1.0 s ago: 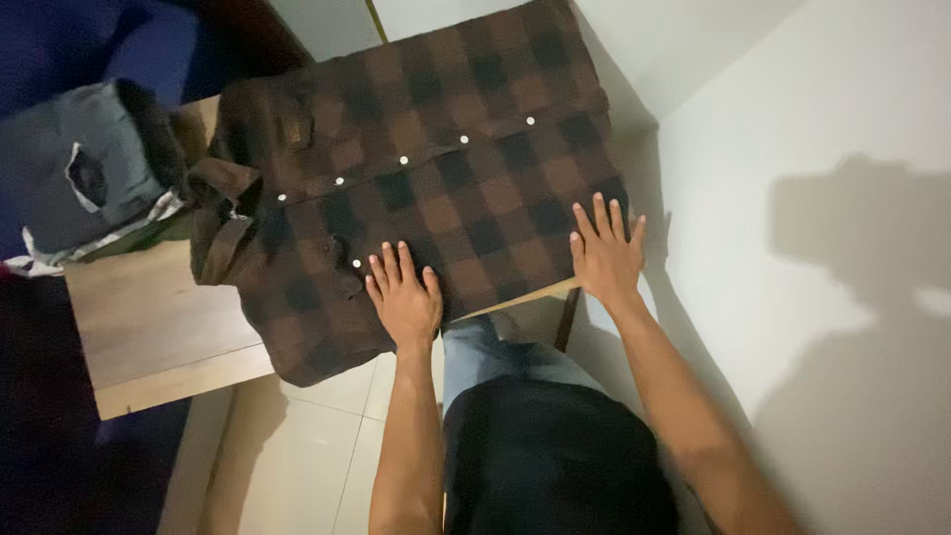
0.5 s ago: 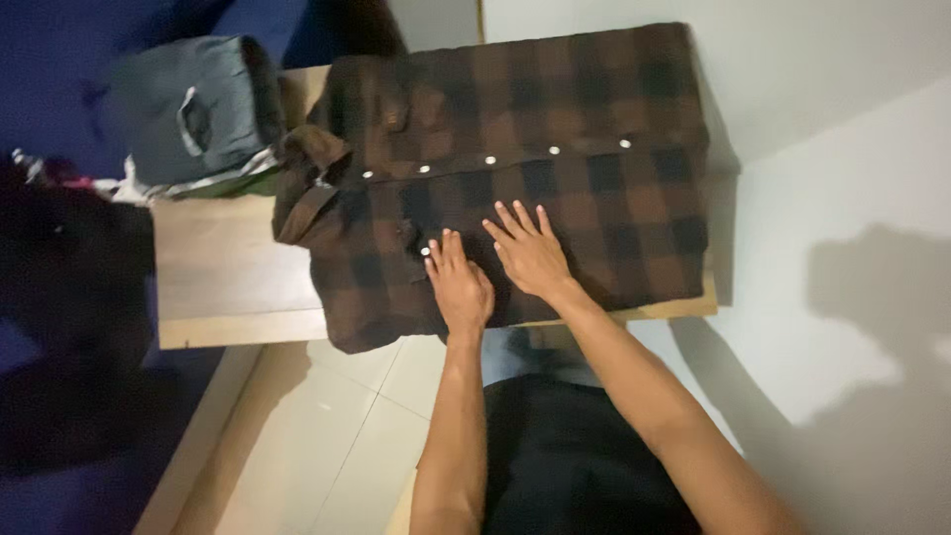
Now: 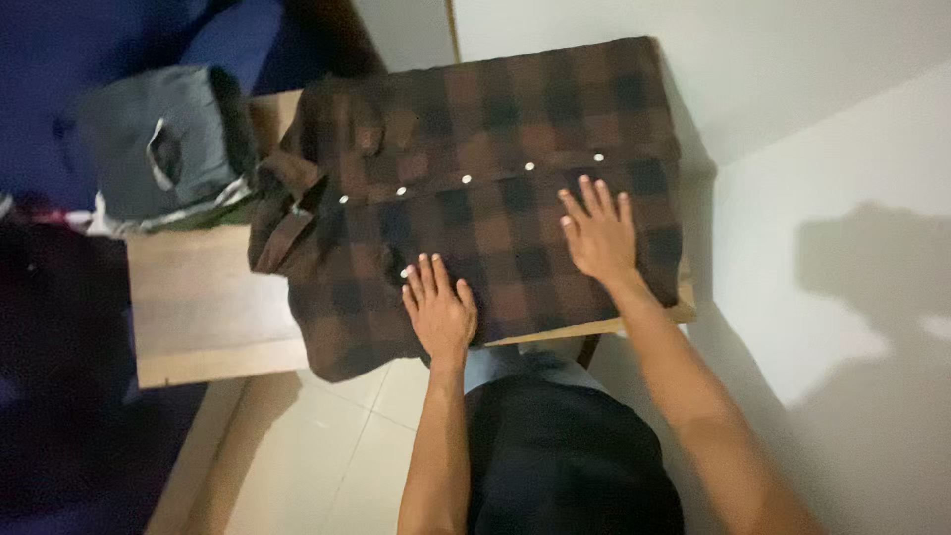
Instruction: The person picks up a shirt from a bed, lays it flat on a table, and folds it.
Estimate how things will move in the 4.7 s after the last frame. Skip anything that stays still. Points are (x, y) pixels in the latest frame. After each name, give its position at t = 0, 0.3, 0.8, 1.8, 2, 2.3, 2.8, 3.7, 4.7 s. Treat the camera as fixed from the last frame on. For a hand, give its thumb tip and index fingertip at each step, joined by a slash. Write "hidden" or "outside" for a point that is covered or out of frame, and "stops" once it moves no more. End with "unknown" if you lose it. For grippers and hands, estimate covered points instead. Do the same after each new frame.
brown and black plaid shirt: (475, 201) (475, 201) (475, 201) (475, 201) (475, 201) (489, 211) (491, 200) (480, 153) (483, 171)
left hand: (460, 281)/(433, 256) (457, 282)/(431, 258) (479, 319)/(465, 295) (450, 353)/(451, 321) (430, 366)/(426, 340) (423, 364)/(421, 345) (415, 329)/(415, 324) (399, 176)/(386, 173) (435, 213)/(422, 182)
right hand: (565, 218)/(566, 190) (597, 214)/(604, 185) (526, 301)/(521, 273) (533, 346)/(536, 291) (544, 348)/(550, 300) (564, 338)/(566, 311) (623, 297)/(609, 280) (656, 152)/(669, 140) (576, 199)/(580, 169)

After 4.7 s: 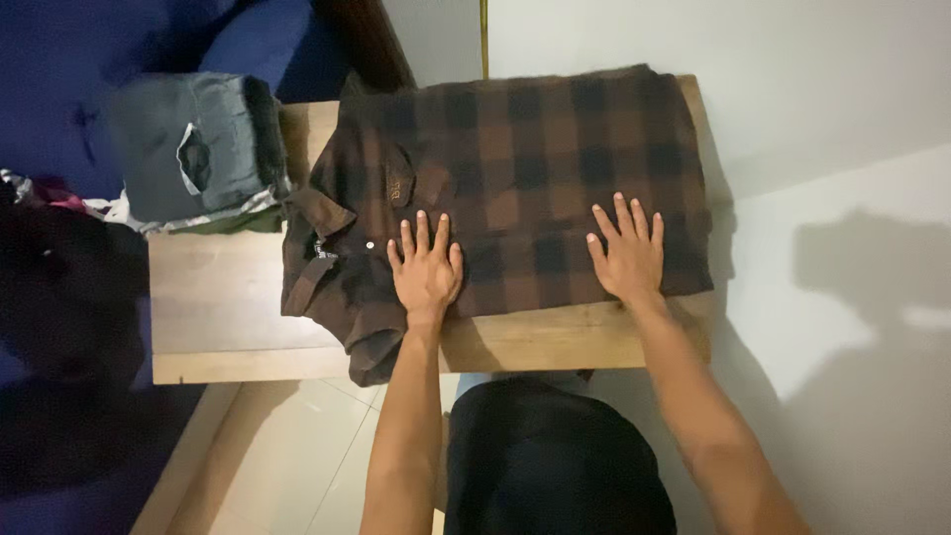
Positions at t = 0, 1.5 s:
brown and black plaid shirt: (502, 205) (496, 231)
left hand: (453, 245)/(442, 215) (507, 301)/(491, 269)
right hand: (593, 237)/(598, 207) (580, 287)/(589, 255)

